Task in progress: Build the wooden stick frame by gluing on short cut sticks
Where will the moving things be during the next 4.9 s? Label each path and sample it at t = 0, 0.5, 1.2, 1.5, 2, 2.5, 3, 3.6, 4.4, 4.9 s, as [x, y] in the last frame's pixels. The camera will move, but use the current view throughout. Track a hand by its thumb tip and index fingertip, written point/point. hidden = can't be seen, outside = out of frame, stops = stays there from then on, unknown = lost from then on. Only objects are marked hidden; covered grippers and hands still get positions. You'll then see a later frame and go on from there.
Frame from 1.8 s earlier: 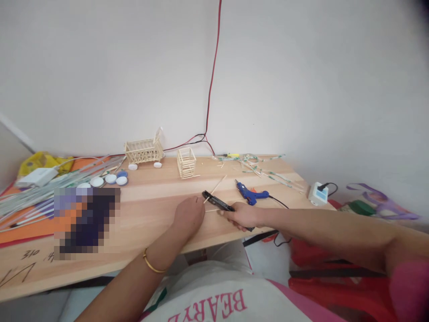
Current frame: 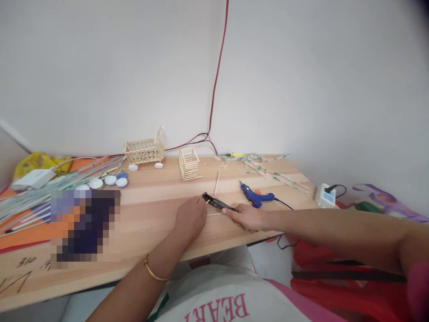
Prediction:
black cutting pliers: [225, 207] [240, 202] [252, 208] [250, 221] [232, 197] [236, 189] stops
long thin wooden stick: [214, 215] [214, 215] [214, 215] [214, 215] [214, 215] [214, 215] [200, 213] [181, 187] stops
wooden stick piece: [217, 182] [217, 182] [227, 177] [232, 175] [217, 171] [229, 182] [226, 205] [220, 198] [226, 190] [220, 199]
short wooden stick: hidden [202, 189] [219, 179] [225, 175] [211, 178] hidden hidden hidden hidden hidden
left hand: [206, 205]/[206, 205] [199, 190]/[200, 196] [231, 186]/[234, 190] [227, 179]/[227, 180] [215, 185]/[212, 182] [228, 200]/[229, 200] [190, 212]/[190, 217] [173, 194]/[177, 193] [215, 208]/[216, 205] [215, 213]/[214, 204]
right hand: [223, 209]/[234, 219] [244, 201]/[245, 222] [256, 209]/[257, 229] [260, 234]/[267, 241] [229, 210]/[239, 194] [228, 192]/[224, 199] [226, 199]/[222, 204] [217, 208]/[214, 211] [217, 203]/[216, 207] [214, 209]/[214, 214]

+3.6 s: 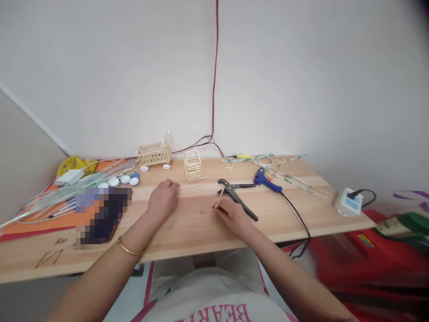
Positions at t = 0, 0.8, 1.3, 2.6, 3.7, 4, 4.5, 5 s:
wooden stick piece: [220, 199] [225, 191] [220, 200] [230, 196] [229, 195] [228, 196] [219, 186] [218, 189]
left hand: [177, 194]/[181, 193] [213, 208]/[215, 205] [214, 214]/[214, 204] [219, 216]/[216, 225] [223, 213]/[223, 216] [223, 214]/[223, 217] [224, 206]/[223, 211] [226, 207]/[226, 210]
right hand: [216, 208]/[214, 212] [215, 203]/[215, 208] [213, 209]/[213, 214] [223, 202]/[224, 207] [219, 209]/[218, 213] [221, 206]/[221, 212] [220, 214]/[221, 199] [222, 220]/[221, 208]

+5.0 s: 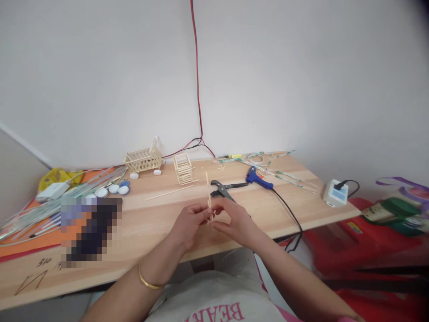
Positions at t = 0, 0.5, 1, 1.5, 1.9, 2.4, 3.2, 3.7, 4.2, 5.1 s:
black cutting pliers: [225, 191] [225, 191] [227, 194] [229, 196] [217, 201] [217, 202] [217, 210] [216, 215] [215, 212] [219, 205]
wooden stick piece: [208, 191] [223, 196] [208, 180] [198, 184] [205, 188] [209, 189] [207, 201] [211, 199] [210, 198] hidden
left hand: [216, 209]/[218, 212] [218, 214]/[223, 213] [202, 197]/[203, 204] [198, 195]/[200, 198] [199, 197]/[204, 196] [198, 198]/[203, 200] [204, 205]/[207, 213] [202, 208]/[205, 212] [202, 208]/[205, 211] [194, 200]/[190, 209]
right hand: [213, 222]/[212, 210] [216, 211]/[214, 213] [231, 211]/[233, 179] [238, 214]/[231, 195] [229, 219]/[221, 198] [230, 218]/[222, 201] [221, 220]/[233, 227] [216, 220]/[230, 233] [216, 217]/[231, 234] [225, 216]/[234, 215]

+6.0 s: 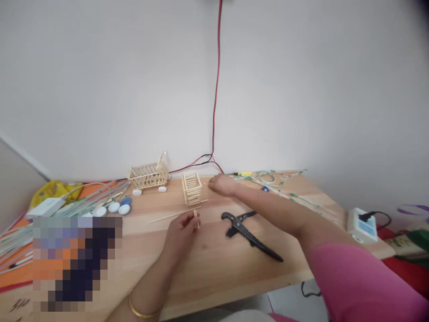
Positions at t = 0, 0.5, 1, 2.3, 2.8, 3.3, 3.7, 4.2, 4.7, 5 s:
black cutting pliers: [247, 233] [247, 233] [247, 233] [247, 233] [247, 233] [247, 233] [247, 233] [249, 235] [255, 235] [245, 250]
wooden stick piece: hidden [220, 228] [221, 230] [214, 239] [212, 241] [220, 233] [225, 236] [213, 221] [208, 221] [217, 224]
short wooden stick: [196, 217] [216, 235] hidden hidden hidden hidden hidden hidden hidden hidden
left hand: [200, 217]/[201, 220] [221, 228]/[222, 228] [222, 240]/[222, 243] [212, 251]/[213, 257] [210, 249]/[209, 256] [212, 258]/[217, 245] [230, 252]/[230, 254] [219, 236]/[215, 239] [206, 228]/[209, 230] [211, 234]/[215, 229]
right hand: [214, 187]/[214, 188] [216, 220]/[220, 218] [217, 240]/[220, 238] [213, 249]/[213, 251] [210, 250]/[215, 254] [217, 241]/[218, 246] [220, 245]/[224, 249] [260, 255]/[248, 214] [259, 255]/[249, 224] [250, 269]/[239, 230]

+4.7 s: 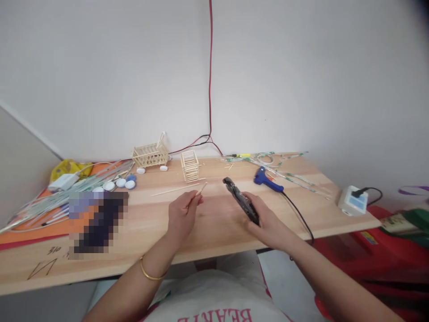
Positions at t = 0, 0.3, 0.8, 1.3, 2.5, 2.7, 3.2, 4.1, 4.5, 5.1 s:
black cutting pliers: [241, 200] [229, 208] [224, 208] [228, 212] [240, 222] [243, 222] [241, 217] [240, 190] [240, 179] [240, 179]
wooden stick piece: [201, 191] [209, 193] [210, 197] [211, 204] [217, 206] [216, 202] [216, 198] [209, 198] [211, 202] [205, 192]
left hand: [199, 197]/[203, 199] [202, 200]/[207, 197] [202, 203]/[208, 198] [207, 207]/[210, 207] [211, 208]/[213, 212] [212, 205]/[212, 208] [213, 200]/[212, 204] [216, 205]/[212, 206] [208, 204]/[211, 205] [189, 191]/[187, 192]
right hand: [247, 220]/[240, 195] [236, 229]/[229, 198] [229, 226]/[225, 207] [228, 223]/[235, 227] [227, 218]/[243, 233] [227, 211]/[241, 229] [225, 208]/[240, 226] [229, 193]/[233, 179] [213, 202]/[210, 203] [211, 192]/[209, 193]

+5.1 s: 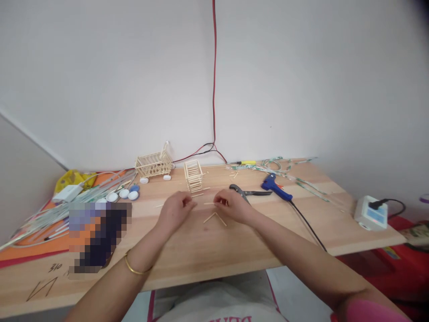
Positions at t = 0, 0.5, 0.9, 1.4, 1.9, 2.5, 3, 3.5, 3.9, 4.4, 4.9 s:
small wooden stick frame: [194, 176] [197, 177] [208, 184] [220, 193] [201, 192] [197, 196] stops
long thin wooden stick: [168, 204] [168, 204] [168, 204] [191, 200] [177, 227] [185, 222] stops
wooden stick piece: [211, 203] [208, 179] [215, 189] [226, 197] [208, 195] [213, 186] [195, 181] stops
left hand: [195, 202]/[192, 203] [193, 184]/[190, 179] [200, 192]/[199, 186] [191, 201]/[195, 197] [186, 226]/[189, 230] [181, 181]/[185, 180] [186, 184]/[189, 186] stops
right hand: [217, 204]/[215, 205] [205, 182]/[205, 182] [217, 195]/[216, 196] [231, 200]/[230, 201] [211, 198]/[211, 197] [217, 189]/[215, 192] [207, 180]/[198, 182] [208, 180]/[205, 183] [210, 180]/[206, 182] [207, 183]/[205, 185] [206, 182]/[204, 184]

